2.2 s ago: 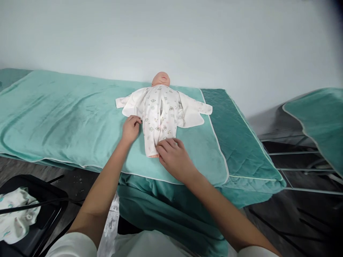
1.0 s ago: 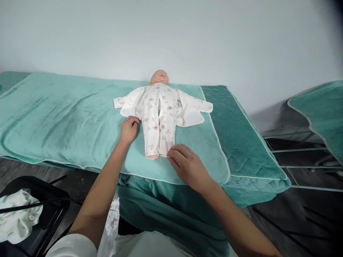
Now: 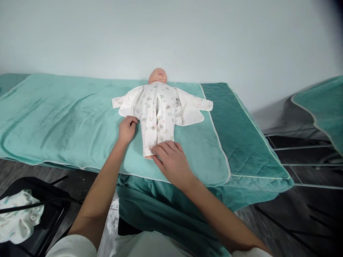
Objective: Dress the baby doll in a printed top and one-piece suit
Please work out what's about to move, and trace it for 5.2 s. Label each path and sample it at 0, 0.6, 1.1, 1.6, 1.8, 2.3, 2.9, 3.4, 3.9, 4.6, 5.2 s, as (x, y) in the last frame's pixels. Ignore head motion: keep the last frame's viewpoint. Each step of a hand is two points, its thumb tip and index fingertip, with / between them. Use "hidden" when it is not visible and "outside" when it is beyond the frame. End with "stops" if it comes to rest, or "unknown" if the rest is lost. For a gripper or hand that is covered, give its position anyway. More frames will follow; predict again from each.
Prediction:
white printed baby top: (159, 95) (159, 95) (159, 95) (160, 93) (160, 93) (161, 92) (160, 94) (159, 97) (158, 94) (160, 99) (160, 106)
left hand: (133, 124)/(138, 124) (139, 124)/(143, 120) (148, 123)/(151, 118) (150, 120)/(151, 113) (151, 120)/(151, 112) (150, 118)/(150, 110) (137, 126)/(140, 130) (128, 114)/(130, 113) (123, 112)/(120, 114) (162, 104)/(162, 109) (155, 79)/(157, 78)
right hand: (153, 155)/(152, 153) (162, 154)/(160, 154) (172, 126)/(168, 122) (165, 123)/(162, 119) (165, 126)/(163, 123) (162, 121)/(159, 121) (169, 128)/(168, 129) (193, 116)/(195, 116) (172, 109)/(176, 107) (162, 86)/(167, 88) (165, 79)/(165, 85)

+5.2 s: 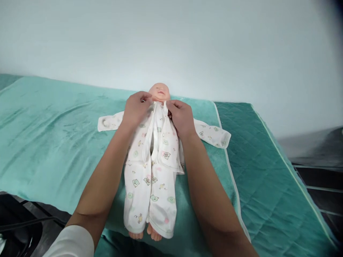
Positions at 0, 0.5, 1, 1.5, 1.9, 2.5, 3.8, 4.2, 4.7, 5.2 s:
white printed baby top: (156, 133) (157, 135) (156, 136) (156, 136) (156, 136) stops
left hand: (151, 100)/(154, 99) (156, 105)/(156, 105) (157, 105)/(157, 105) (153, 110)/(159, 107) (152, 108)/(160, 108) (154, 117)/(153, 119) (155, 118)/(156, 122) (157, 118)/(158, 123) (157, 119)/(157, 125) (153, 118)/(160, 107)
right hand: (165, 103)/(164, 109) (160, 106)/(159, 105) (158, 110)/(159, 108) (160, 112)/(160, 108) (166, 112)/(159, 111) (158, 124)/(162, 122) (162, 117)/(162, 115) (159, 119)/(160, 115) (156, 126)/(157, 117) (166, 119)/(165, 116)

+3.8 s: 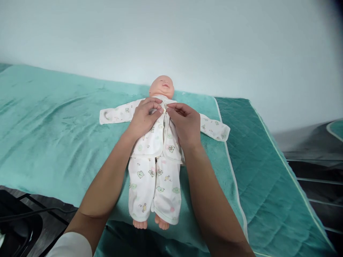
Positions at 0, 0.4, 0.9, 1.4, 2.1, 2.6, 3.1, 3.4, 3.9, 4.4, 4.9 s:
white printed baby top: (159, 131) (159, 130) (158, 131) (159, 131) (160, 131) (160, 130) (163, 122) (164, 124) (165, 126) stops
left hand: (161, 110)/(162, 114) (162, 110)/(163, 115) (162, 111)/(162, 117) (159, 110)/(165, 99) (158, 109)/(166, 100) (158, 110)/(166, 109) (163, 126)/(160, 127) (162, 127)/(159, 129) (164, 124)/(160, 125) (165, 126)/(161, 126) (164, 128)/(162, 124)
right hand: (168, 109)/(167, 107) (165, 111)/(166, 107) (162, 118)/(162, 109) (172, 111)/(170, 108) (163, 109)/(160, 103) (175, 112)/(168, 108) (163, 135)/(168, 136) (168, 130)/(173, 137) (165, 121)/(167, 131) (166, 118)/(167, 129) (165, 117)/(167, 127)

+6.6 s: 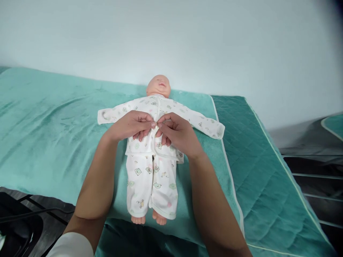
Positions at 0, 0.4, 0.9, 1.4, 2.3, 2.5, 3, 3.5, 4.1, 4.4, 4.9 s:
white printed baby pants: (152, 186) (152, 186) (152, 186) (152, 186) (149, 184) (148, 184) (147, 178) (147, 179) (148, 177) stops
left hand: (157, 125)/(151, 132) (127, 109)/(130, 106) (104, 123)/(99, 112) (93, 118)/(94, 111) (136, 216)/(140, 205) (140, 217)/(140, 208) (130, 211)/(134, 209) (141, 214)/(144, 206) (143, 219)/(146, 220) (136, 217)/(138, 211) (133, 222)/(139, 225)
right hand: (157, 124)/(159, 124) (176, 113)/(173, 107) (207, 130)/(212, 123) (222, 133)/(225, 129) (164, 220)/(161, 207) (162, 219)/(154, 206) (161, 210)/(153, 201) (165, 223)/(161, 227) (167, 220)/(165, 224) (172, 220)/(169, 221) (177, 209)/(175, 201)

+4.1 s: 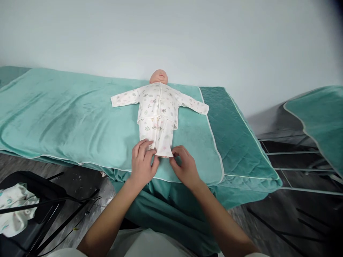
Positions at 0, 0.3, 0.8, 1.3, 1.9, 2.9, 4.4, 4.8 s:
left hand: (155, 156)/(157, 153) (150, 157)/(152, 150) (148, 160)/(153, 157) (137, 110)/(137, 112) (148, 99)/(147, 99) (139, 112)/(140, 111) (125, 104)/(123, 97) (124, 105)/(122, 98)
right hand: (171, 156)/(170, 157) (174, 159)/(172, 158) (177, 152)/(175, 148) (178, 110)/(180, 110) (173, 102)/(176, 102) (217, 112)/(214, 107) (201, 117)/(205, 111) (176, 124)/(177, 116)

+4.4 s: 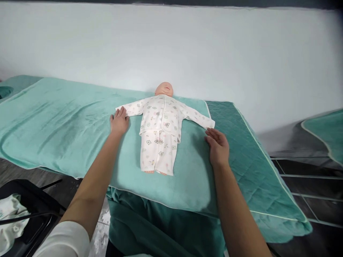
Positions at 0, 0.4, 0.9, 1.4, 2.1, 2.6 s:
white one-piece suit with teal print: (11, 221) (11, 221) (11, 221) (11, 221) outside outside
left hand: (128, 117)/(127, 109) (126, 118)/(126, 110) (133, 130)/(135, 123) (120, 159)/(124, 150) unknown
right hand: (209, 137)/(213, 130) (180, 143)/(182, 134) (179, 143)/(180, 142) (184, 154)/(184, 153) (183, 165)/(184, 163) (187, 166)/(187, 165)

